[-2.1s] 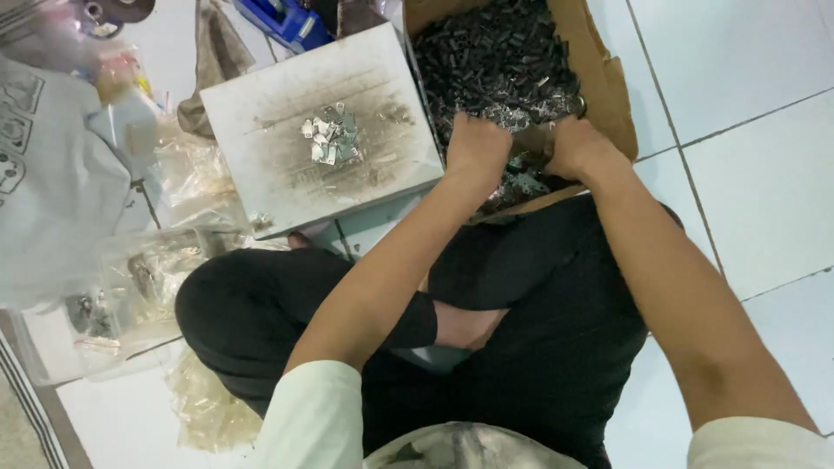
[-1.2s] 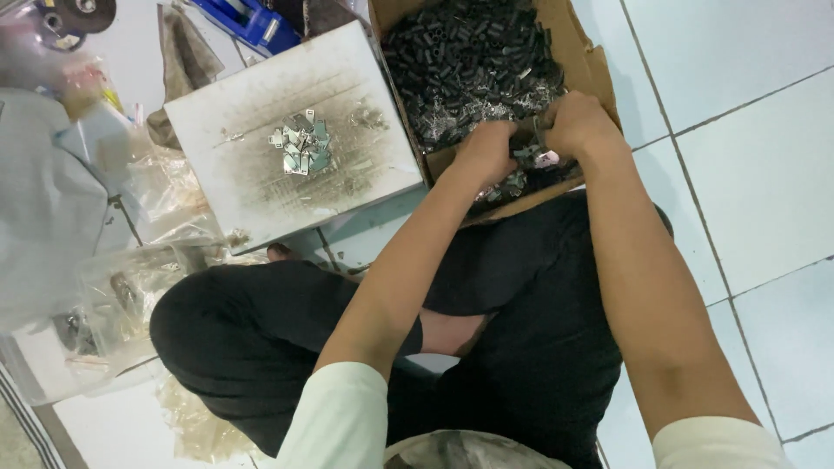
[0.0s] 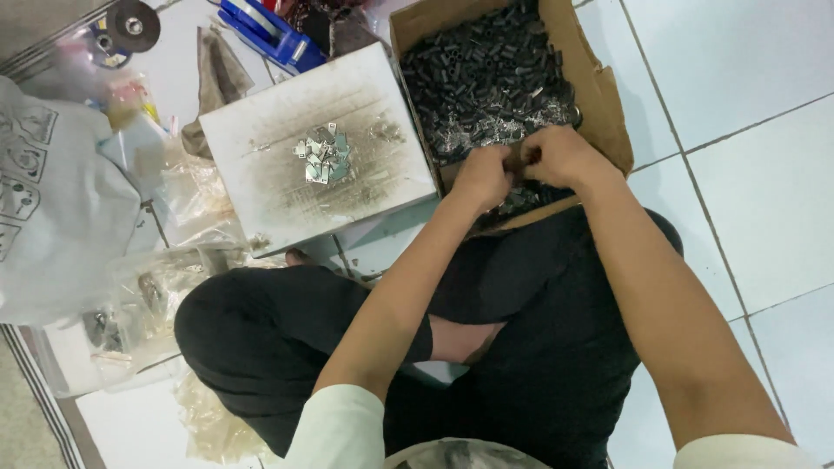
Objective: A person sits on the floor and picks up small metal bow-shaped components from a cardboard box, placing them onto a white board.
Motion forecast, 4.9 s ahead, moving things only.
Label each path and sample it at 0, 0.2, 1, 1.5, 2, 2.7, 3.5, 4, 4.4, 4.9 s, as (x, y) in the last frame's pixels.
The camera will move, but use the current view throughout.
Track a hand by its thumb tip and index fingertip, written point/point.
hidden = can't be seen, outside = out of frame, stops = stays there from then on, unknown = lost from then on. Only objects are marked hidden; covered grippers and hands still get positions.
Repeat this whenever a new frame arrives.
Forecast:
pile of small silver metal pieces: (325, 154) (325, 154) (325, 154) (324, 155) (350, 141) (331, 150) stops
small clear plastic bag: hidden hidden hidden hidden hidden hidden hidden hidden (193, 189) (241, 207)
single small metal piece: (516, 159) (518, 161) (503, 147) (370, 139) hidden hidden hidden hidden hidden hidden
left hand: (510, 175)/(510, 170) (516, 165)/(520, 158) (503, 152)/(503, 146) (354, 192)/(263, 133) (353, 167)/(299, 125) (341, 175)/(283, 139) (152, 257)/(139, 242) (233, 198)/(227, 190) (180, 191)/(188, 192) (205, 226)/(226, 219)
right hand: (524, 171)/(521, 161) (520, 166)/(526, 156) (506, 151)/(509, 143) (373, 148)/(369, 133) (351, 144)/(334, 121) (339, 156)/(319, 136) (325, 165)/(317, 146) (318, 157)/(314, 144) (320, 161)/(319, 143) (260, 189)/(263, 175)

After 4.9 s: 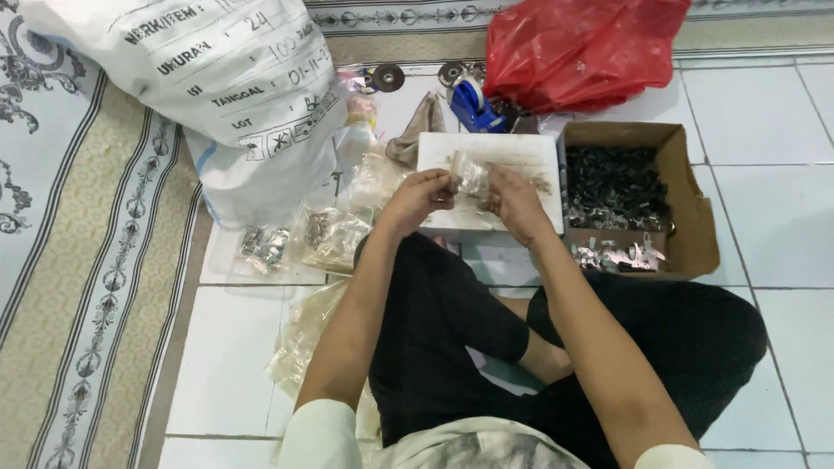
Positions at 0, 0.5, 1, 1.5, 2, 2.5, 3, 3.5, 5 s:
pile of small silver metal pieces: (494, 184) (494, 184) (494, 184) (494, 184) (494, 184) (494, 184) (493, 185) (493, 187) (485, 164)
small clear plastic bag: (469, 177) (516, 216) (513, 246) (516, 252) (520, 238) (506, 195) (467, 170) (467, 170) (478, 174)
left hand: (450, 177)/(460, 179) (496, 225)/(496, 217) (511, 254)/(508, 250) (512, 258)/(507, 258) (535, 246)/(534, 206) (519, 209)/(517, 178) (478, 180)/(467, 161) (479, 178)/(468, 158) (488, 185)/(480, 163)
right hand: (489, 171)/(482, 169) (528, 216)/(531, 220) (517, 247)/(517, 249) (527, 252)/(526, 252) (531, 225)/(525, 222) (529, 191)/(527, 177) (489, 195)/(493, 153) (497, 186)/(492, 172) (502, 162)/(488, 149)

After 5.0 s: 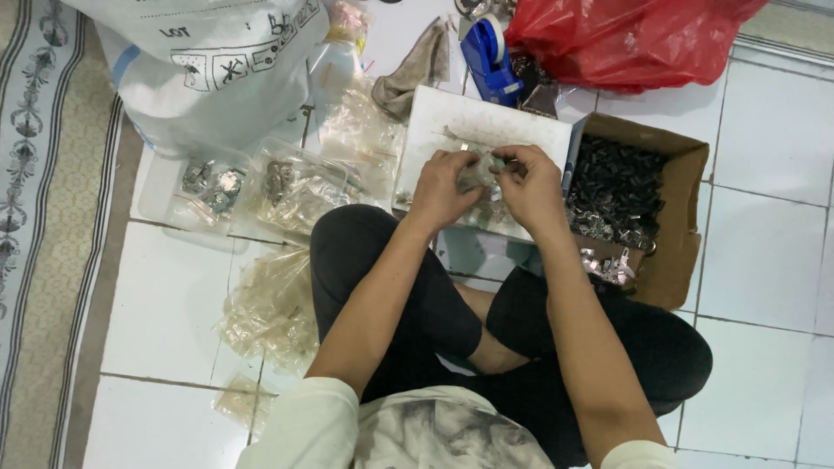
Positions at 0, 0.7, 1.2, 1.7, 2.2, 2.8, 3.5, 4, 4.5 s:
small clear plastic bag: (473, 173) (446, 156) (455, 160) (462, 164) (467, 164) (469, 168) (469, 163) (471, 164) (460, 158)
left hand: (481, 189)/(478, 159) (463, 160)/(445, 135) (469, 170)/(455, 145) (474, 173)/(459, 149) (472, 178)/(466, 149) (475, 182)/(473, 152) (474, 178)/(469, 150) (475, 181)/(471, 152) (471, 167)/(459, 141)
right hand: (504, 173)/(493, 153) (475, 189)/(484, 148) (488, 183)/(482, 161) (489, 184)/(498, 163) (501, 170)/(503, 159) (480, 168)/(478, 151) (491, 183)/(498, 169) (508, 158)/(509, 150) (507, 168)/(514, 154)

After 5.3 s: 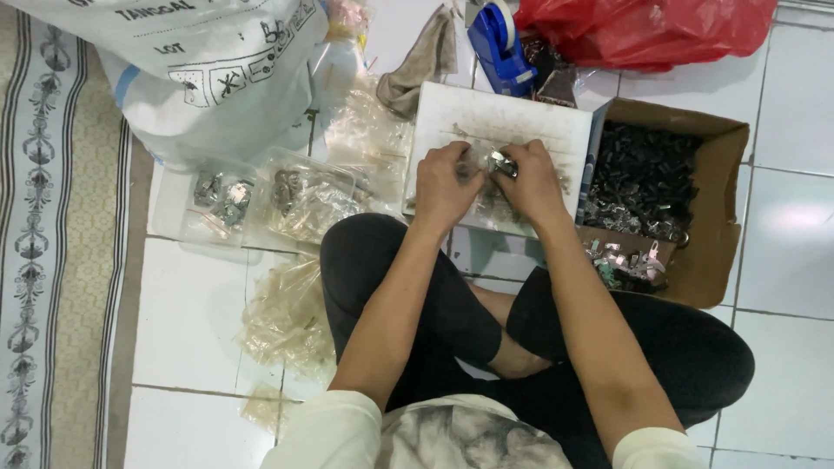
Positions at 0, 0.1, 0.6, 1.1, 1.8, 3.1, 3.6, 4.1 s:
pile of small silver metal pieces: (500, 163) (499, 162) (488, 167) (481, 166) (457, 152) (481, 173) (482, 171) (500, 175)
small clear plastic bag: (470, 164) (470, 162) (476, 165) (479, 170) (453, 150) (479, 171) stops
left hand: (481, 174)/(469, 149) (481, 176)/(469, 148) (482, 179)/(474, 150) (486, 184)/(481, 154) (466, 161)/(451, 136) (484, 183)/(480, 153) stops
right hand: (498, 177)/(501, 153) (499, 175)/(499, 153) (512, 164)/(516, 152) (494, 168)/(494, 152) (482, 177)/(471, 161) (500, 172)/(496, 162) (501, 153)/(493, 138) (506, 195)/(520, 167)

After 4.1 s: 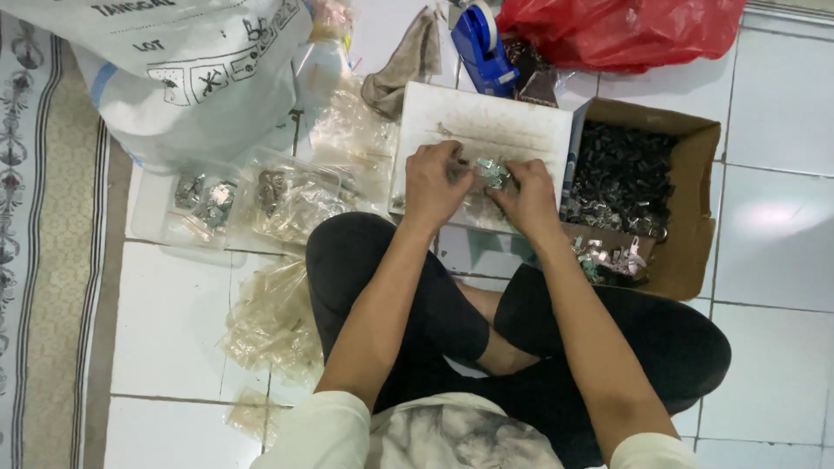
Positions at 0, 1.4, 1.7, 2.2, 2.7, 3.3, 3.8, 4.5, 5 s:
pile of small silver metal pieces: (485, 172) (468, 174) (466, 165) (451, 156) (459, 165) (455, 162) stops
right hand: (491, 192)/(505, 165) (478, 172)/(481, 162) (495, 144)/(495, 131) (491, 182)/(502, 174) (496, 171)/(497, 161) (503, 151)/(500, 141) (474, 181)/(473, 164) (463, 176)/(467, 171) (491, 149)/(494, 138)

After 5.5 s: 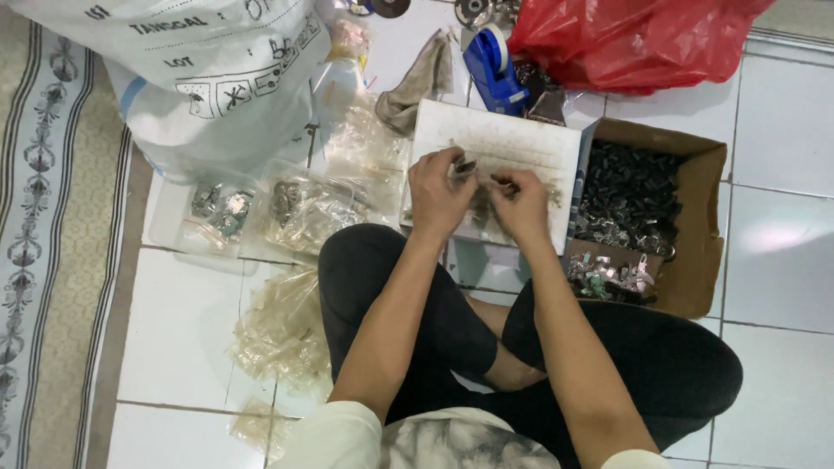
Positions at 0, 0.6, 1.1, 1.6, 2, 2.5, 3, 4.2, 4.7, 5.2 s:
pile of small silver metal pieces: (463, 169) (465, 172) (469, 176) (476, 183) hidden hidden hidden (513, 198) (497, 209) (499, 211)
small clear plastic bag: (461, 171) (464, 173) (469, 177) (482, 183) (497, 193) (506, 202) (505, 202) (512, 200) (498, 209) (504, 201)
left hand: (474, 177)/(462, 155) (474, 183)/(465, 160) (477, 188)/(474, 163) (476, 190)/(482, 159) (485, 187)/(492, 179) (497, 197)/(500, 194) (500, 201)/(502, 199) (492, 206)/(494, 212) (483, 212)/(483, 202) (480, 209)/(482, 187)
right hand: (493, 188)/(496, 176) (492, 184)/(497, 178) (494, 164)/(487, 155) (500, 180)/(495, 172) (515, 189)/(512, 184) (519, 196)/(518, 193) (512, 201)/(511, 199) (514, 219)/(513, 217) (502, 228)/(514, 189) (515, 209)/(537, 177)

